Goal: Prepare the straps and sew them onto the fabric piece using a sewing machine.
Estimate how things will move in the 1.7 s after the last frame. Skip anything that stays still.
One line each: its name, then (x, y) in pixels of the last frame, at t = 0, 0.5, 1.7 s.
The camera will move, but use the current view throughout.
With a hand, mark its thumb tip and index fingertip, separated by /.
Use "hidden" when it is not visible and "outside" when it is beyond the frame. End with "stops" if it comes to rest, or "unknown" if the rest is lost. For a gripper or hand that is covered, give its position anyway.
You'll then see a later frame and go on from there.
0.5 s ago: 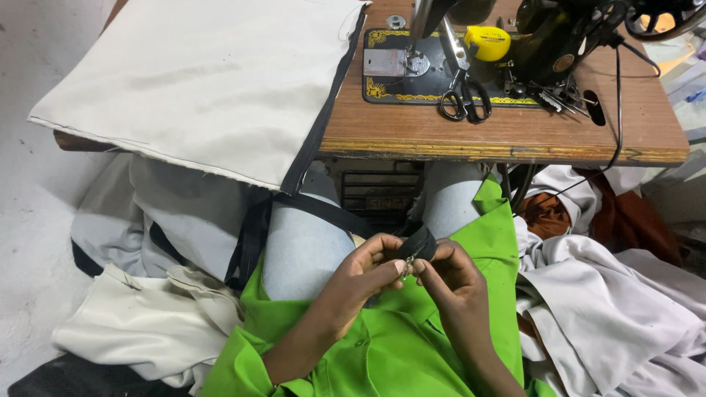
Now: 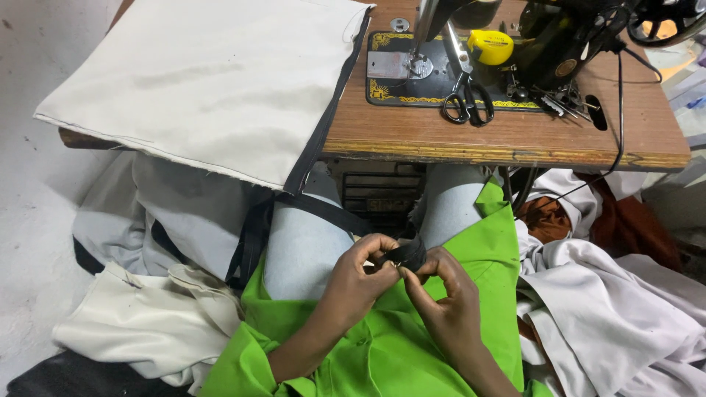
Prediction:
left hand: (395, 266)/(401, 254) (394, 266)/(400, 256) (401, 253)/(401, 250)
right hand: (403, 272)/(413, 282) (401, 271)/(407, 280) (410, 271)/(426, 258)

